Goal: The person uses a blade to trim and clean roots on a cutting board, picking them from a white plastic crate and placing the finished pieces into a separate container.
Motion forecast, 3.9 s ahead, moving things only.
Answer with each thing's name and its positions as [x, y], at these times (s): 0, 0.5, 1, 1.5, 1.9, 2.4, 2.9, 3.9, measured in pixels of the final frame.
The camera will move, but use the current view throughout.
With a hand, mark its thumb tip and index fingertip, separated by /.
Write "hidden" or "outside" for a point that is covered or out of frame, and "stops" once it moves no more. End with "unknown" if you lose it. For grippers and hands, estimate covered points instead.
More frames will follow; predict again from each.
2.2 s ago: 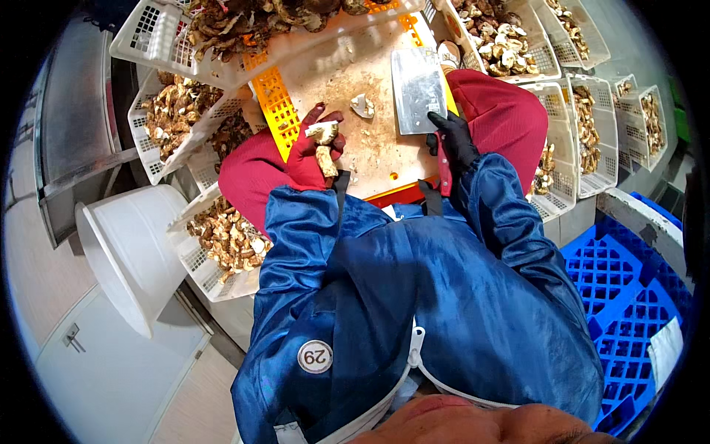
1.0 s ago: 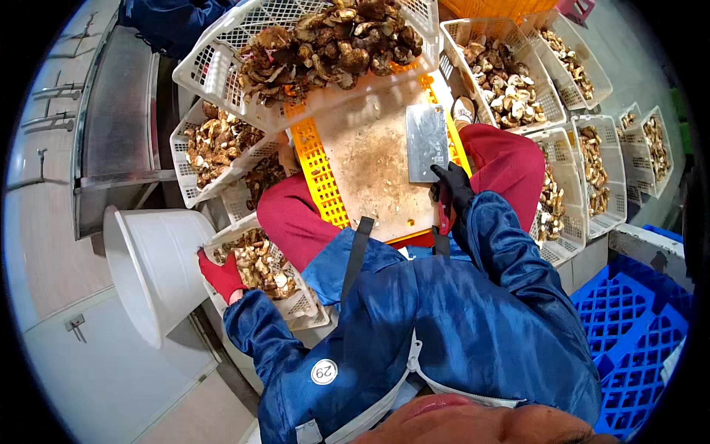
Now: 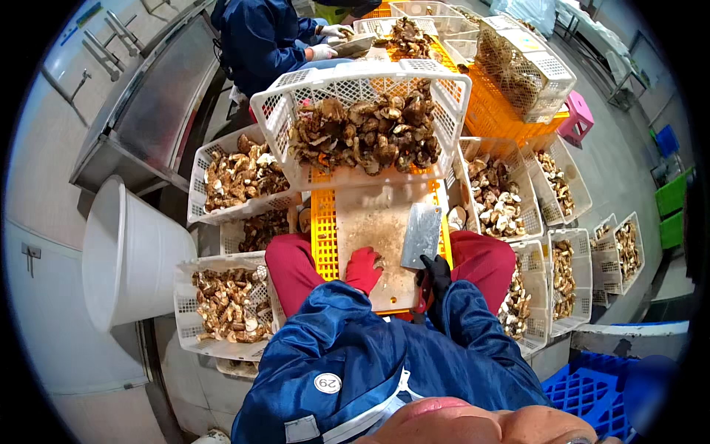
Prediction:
cleaver with red handle: [422, 243] [406, 237] [398, 236] stops
left hand: [382, 271]/[379, 256] [380, 268]/[376, 251] [387, 275]/[386, 268] [388, 273]/[386, 268] stops
right hand: [422, 256]/[423, 257] [407, 254]/[412, 254] [411, 277]/[419, 275] [410, 273]/[419, 272] [464, 250]/[479, 235] [471, 349]/[504, 357] [462, 352]/[502, 354] [461, 345]/[517, 337]

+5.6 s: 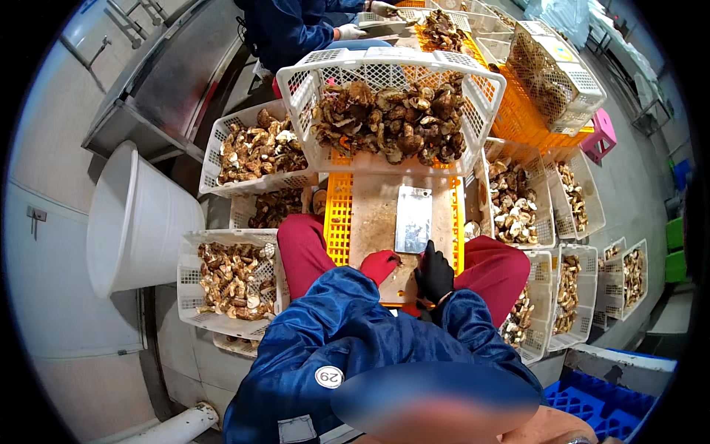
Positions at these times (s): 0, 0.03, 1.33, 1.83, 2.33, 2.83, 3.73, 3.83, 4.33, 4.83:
right hand: [419, 267]/[432, 242] [419, 267]/[431, 242] [423, 257]/[428, 255] stops

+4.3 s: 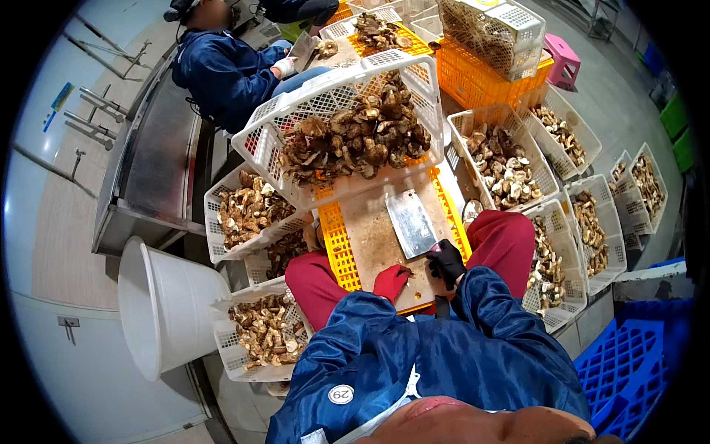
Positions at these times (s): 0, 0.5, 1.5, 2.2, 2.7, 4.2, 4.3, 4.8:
left hand: [408, 273]/[407, 271] [411, 272]/[410, 271] [409, 273]/[408, 271] [410, 273]/[409, 272] [410, 274]/[409, 272] [360, 227]/[356, 220] [333, 197]/[324, 189] [308, 139]/[296, 134]

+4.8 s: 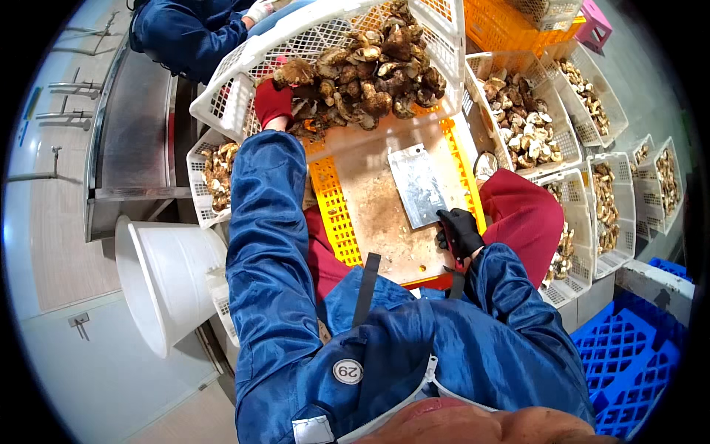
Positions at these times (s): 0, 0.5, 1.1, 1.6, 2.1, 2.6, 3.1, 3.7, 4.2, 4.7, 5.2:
cleaver with red handle: [422, 193] [420, 192] [464, 190] [425, 209] [408, 186] [450, 210] [419, 232] [407, 187] [465, 191] [461, 188] [446, 194]
long-stemmed brown mushroom: [292, 75] [258, 110] [387, 198] [394, 196] [390, 198] [391, 207] [394, 217] [386, 213] [370, 218] [379, 205] [356, 225]
short mushroom stem piece: hidden hidden hidden hidden hidden hidden hidden hidden [404, 207] [399, 209] [380, 226]
left hand: [291, 85]/[277, 79] [246, 123]/[242, 119] [386, 231]/[396, 231] [390, 222]/[379, 203] [389, 215]/[381, 206] [382, 219]/[380, 197] [394, 226]/[385, 216] [387, 227]/[379, 213] [370, 215]/[381, 204] [397, 207]/[399, 203] [379, 227]/[378, 211]
right hand: [440, 213]/[443, 221] [438, 210]/[442, 218] [471, 232]/[476, 224] [454, 249]/[461, 242] [431, 221]/[442, 213] [465, 255]/[472, 250] [444, 272]/[453, 265] [423, 227]/[430, 218] [466, 212]/[465, 214] [454, 212]/[454, 212] [447, 220]/[447, 215]

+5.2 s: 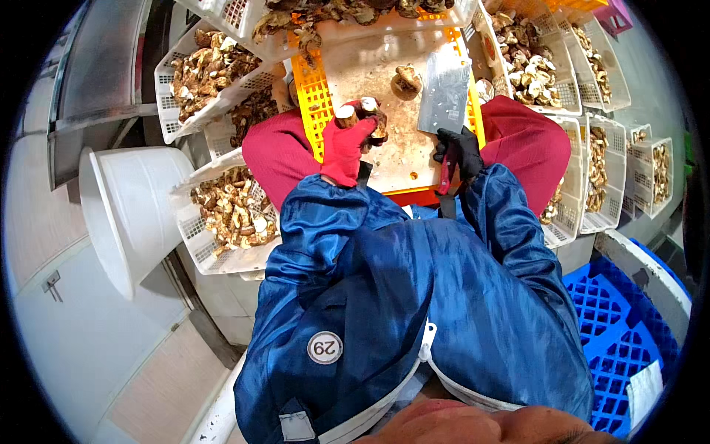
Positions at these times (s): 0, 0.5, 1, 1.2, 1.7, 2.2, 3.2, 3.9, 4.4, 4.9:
cleaver with red handle: [445, 103] [443, 100] [445, 101] [443, 101] [444, 104] [440, 105] [442, 106] [430, 120] [441, 102] [455, 106]
long-stemmed brown mushroom: [346, 117] [271, 155] [305, 153] [354, 130] [368, 130] [377, 127] [413, 131] [465, 86] hidden hidden
short mushroom stem piece: [374, 119] [287, 128] hidden hidden hidden hidden hidden hidden hidden hidden
left hand: [374, 119]/[373, 103] [290, 144]/[267, 125] [292, 157]/[300, 133] [360, 141]/[359, 108] [356, 120]/[379, 105] [364, 114]/[380, 108] [420, 143]/[398, 90] [462, 84]/[460, 70] [285, 22]/[288, 10] [281, 81]/[284, 78]

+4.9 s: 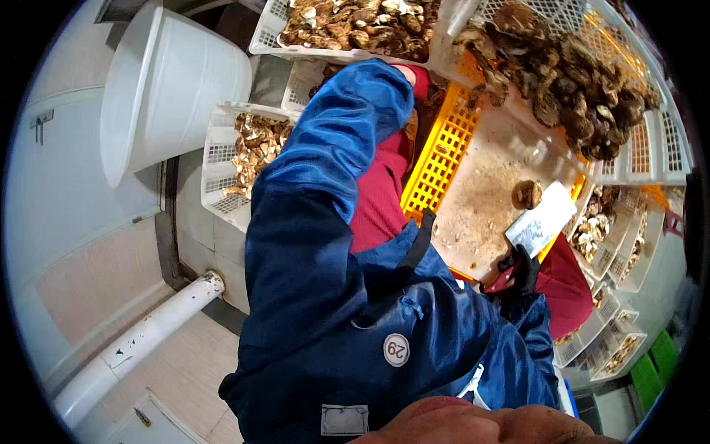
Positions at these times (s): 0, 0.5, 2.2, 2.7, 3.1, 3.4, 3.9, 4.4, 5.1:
cleaver with red handle: [537, 226] [531, 237] [540, 217] [535, 219] [533, 179] [552, 227] [524, 189] [513, 216] [539, 236]
round brown mushroom cap: [527, 194] [527, 194] [527, 194] [527, 194] [527, 194] [527, 194] [487, 203] hidden hidden
small brown mushroom with white flesh: hidden hidden [529, 170] [516, 171] [490, 152] [493, 157] [488, 154] hidden hidden
left hand: [417, 83]/[419, 81] [432, 86]/[432, 81] [530, 179]/[530, 158] [517, 178]/[508, 160] [488, 157]/[479, 140] [493, 160]/[487, 142] [492, 163]/[486, 139] [293, 134]/[268, 108] [494, 203]/[499, 191]
right hand: [520, 248]/[518, 246] [511, 260]/[511, 258] [521, 246]/[525, 239] [516, 257]/[514, 248] [523, 210]/[517, 208] [540, 253]/[536, 246] [503, 243]/[508, 232] [506, 256]/[503, 250] [523, 282]/[525, 279]

